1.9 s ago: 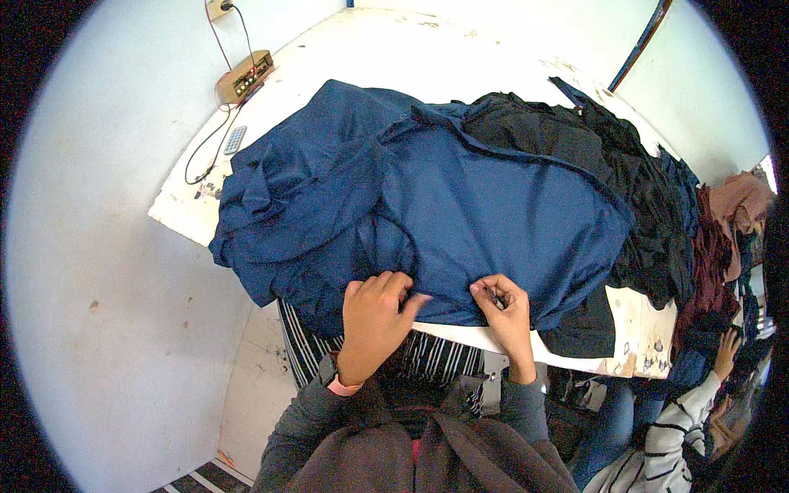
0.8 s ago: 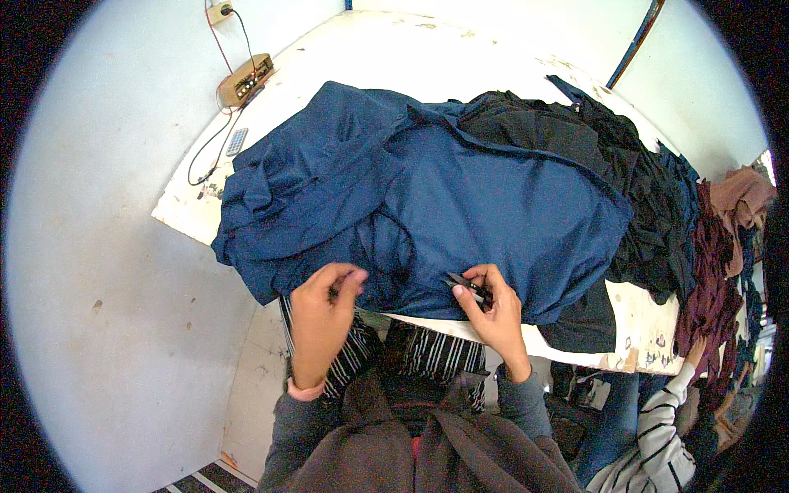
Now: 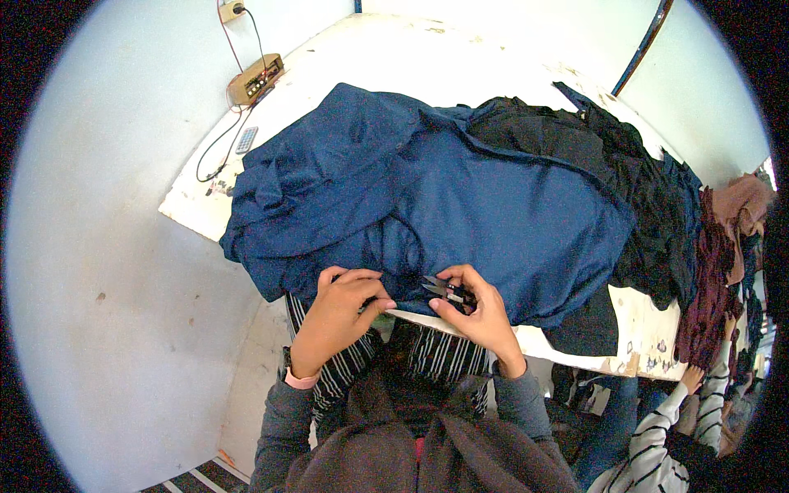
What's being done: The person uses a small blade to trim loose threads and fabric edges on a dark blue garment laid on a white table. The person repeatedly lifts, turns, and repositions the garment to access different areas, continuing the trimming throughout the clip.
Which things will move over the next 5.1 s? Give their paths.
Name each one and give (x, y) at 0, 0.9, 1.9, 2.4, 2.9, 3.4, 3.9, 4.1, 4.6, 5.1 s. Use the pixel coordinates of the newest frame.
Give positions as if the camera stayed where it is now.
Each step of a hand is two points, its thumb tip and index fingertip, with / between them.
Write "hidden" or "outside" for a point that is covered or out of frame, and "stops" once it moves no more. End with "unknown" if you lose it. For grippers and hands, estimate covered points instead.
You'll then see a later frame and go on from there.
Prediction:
dark blue garment with white label: (444, 216) (446, 220) (471, 192) (452, 198) (415, 191) (436, 226) (430, 231) stops
small thread snips: (449, 292) (409, 302) (442, 277) (460, 263) (589, 168) (558, 245) (553, 278) (493, 289) (419, 315) (474, 264)
left hand: (389, 305)/(381, 302) (347, 256)/(339, 241) (368, 60)/(358, 30) (339, 247)/(302, 250) (194, 202)/(229, 149) (293, 245)/(293, 217) (410, 320)/(409, 302) (419, 303)/(417, 294) (400, 302)/(404, 296) (257, 346)/(239, 326)
right hand: (433, 303)/(444, 276) (404, 308)/(417, 298) (619, 190)/(625, 173) (447, 259)/(456, 226) (600, 170)/(598, 134) (569, 248)/(566, 230) (535, 277)/(552, 257) (479, 293)/(489, 278) (413, 321)/(434, 319) (471, 267)/(479, 257)

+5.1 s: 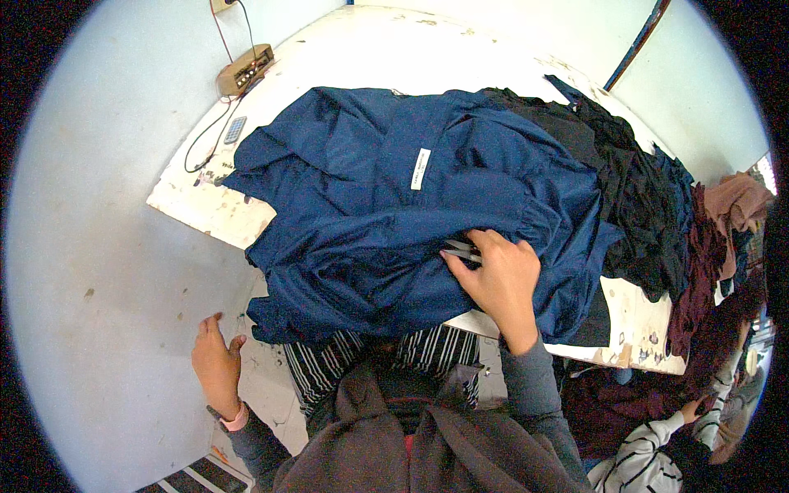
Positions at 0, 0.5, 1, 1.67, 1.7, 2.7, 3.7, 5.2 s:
small thread snips: (464, 251) (444, 369) (418, 307) (366, 320) (367, 324) (435, 338) (367, 262) (409, 235)
left hand: (245, 339)/(227, 318) (343, 336)/(342, 317) (347, 312)/(343, 313) (338, 310)/(332, 309) (338, 312)/(333, 312) (321, 288)/(307, 285) (304, 296)/(288, 265) (319, 318)/(316, 295)
right hand: (461, 255)/(468, 244) (448, 377)/(423, 365) (400, 312)/(396, 293) (348, 323)/(375, 317) (351, 326)/(377, 320) (419, 333)/(427, 324) (363, 274)/(367, 252) (380, 249)/(388, 238)

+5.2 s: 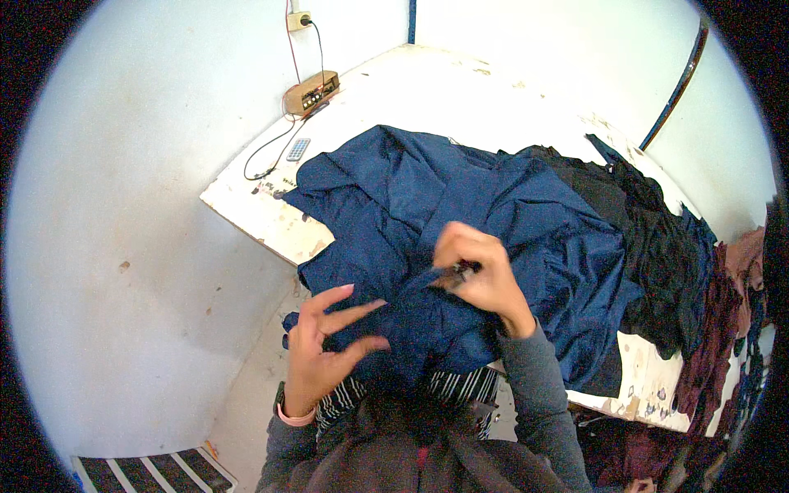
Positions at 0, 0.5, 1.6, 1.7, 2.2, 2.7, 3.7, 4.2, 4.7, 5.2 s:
dark blue garment with white label: (462, 259) (449, 263) (469, 266) (471, 262) (478, 256) (475, 257) (475, 247) (475, 246) (480, 238) (479, 239)
small thread snips: (459, 274) hidden hidden (515, 282) (450, 307) (444, 314) (515, 146) (507, 245) (462, 267) (454, 277)
left hand: (365, 335)/(368, 315) (230, 287)/(232, 256) (365, 299)/(365, 296) (386, 309)/(385, 303) (403, 324)/(400, 313) (408, 327)/(409, 316) (418, 315)/(418, 282) (434, 282)/(419, 232) (430, 281)/(407, 231) (430, 285)/(411, 234)
right hand: (432, 283)/(440, 274) (553, 278)/(557, 284) (570, 232)/(574, 222) (497, 277)/(496, 263) (429, 308)/(452, 299) (426, 312)/(447, 307) (486, 137)/(481, 141) (485, 242)/(513, 209) (465, 281)/(473, 254) (463, 290)/(468, 265)

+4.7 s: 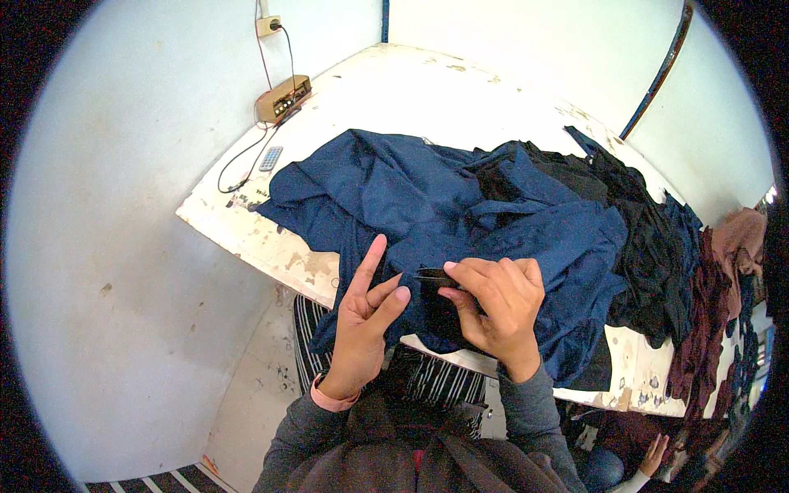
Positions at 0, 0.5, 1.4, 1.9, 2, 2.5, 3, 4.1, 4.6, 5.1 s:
dark blue garment with white label: (456, 244) (455, 245) (444, 255) (414, 248) (411, 249) (379, 225) (401, 234) (408, 235) (410, 247) (406, 245)
small thread snips: (438, 277) (430, 288) (490, 265) hidden hidden hidden (515, 278) (522, 309) (507, 353) (501, 353)
left hand: (406, 292)/(380, 241) (406, 296)/(385, 243) (331, 263)/(377, 248) (205, 254)/(233, 215) (198, 260)/(222, 221) (204, 295)/(216, 273) (248, 278)/(264, 272) (163, 235)/(170, 227) (356, 338)/(351, 335) (398, 366)/(396, 368)
right hand: (442, 291)/(449, 264) (440, 300)/(444, 275) (460, 258)/(499, 187) (596, 263)/(598, 233) (624, 231)/(630, 203) (482, 93)/(494, 79) (494, 291)/(527, 251) (490, 320)/(504, 306) (505, 353)/(506, 341) (499, 351)/(502, 339)

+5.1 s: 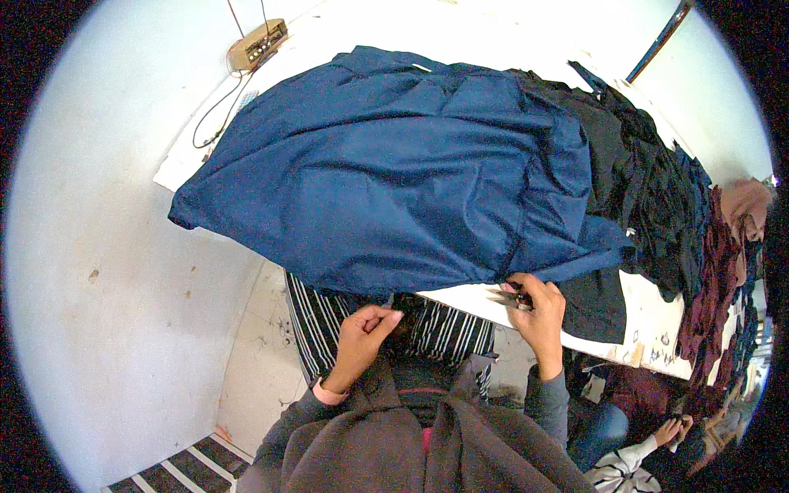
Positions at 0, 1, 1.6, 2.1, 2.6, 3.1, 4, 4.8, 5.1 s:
dark blue garment with white label: (401, 179) (415, 190) (409, 191) (406, 183) (401, 188) (406, 191) (400, 196) (389, 226) (391, 204)
small thread snips: (512, 298) (467, 349) (530, 316) (545, 310) (504, 301) (502, 301) (506, 302) hidden hidden
left hand: (398, 315)/(396, 316) (347, 278)/(346, 301) (328, 291)/(328, 302) (346, 282)/(327, 255) (415, 262)/(414, 258) (414, 284)/(412, 264) (398, 274)/(398, 275) (325, 212)/(311, 183) (444, 373)/(469, 357)
right hand: (509, 296)/(512, 283) (473, 326)/(476, 328) (506, 301)/(507, 293) (517, 294)/(523, 293) (489, 295)/(496, 290) (491, 293)/(497, 292) (490, 293)/(498, 291) (555, 434)/(539, 424) (464, 317)/(514, 229)

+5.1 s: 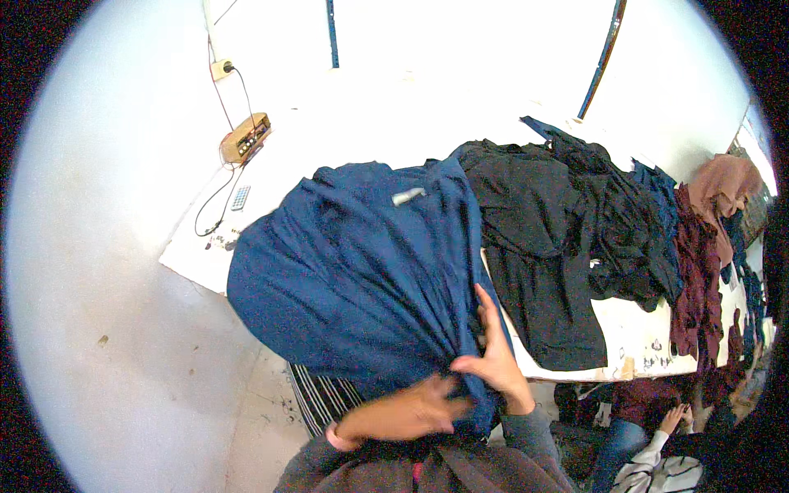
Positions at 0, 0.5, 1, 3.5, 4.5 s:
dark blue garment with white label: (376, 283) (426, 368) (466, 424) hidden hidden
dark blue garment with waistband: hidden (399, 209) (399, 209) (369, 73) (385, 269)
left hand: (441, 420)/(461, 404) (371, 291)/(350, 241) (374, 258)/(345, 213) outside (315, 337)/(310, 337)
right hand: (448, 368)/(483, 288) (555, 431)/(554, 419) (521, 464)/(525, 458) unknown

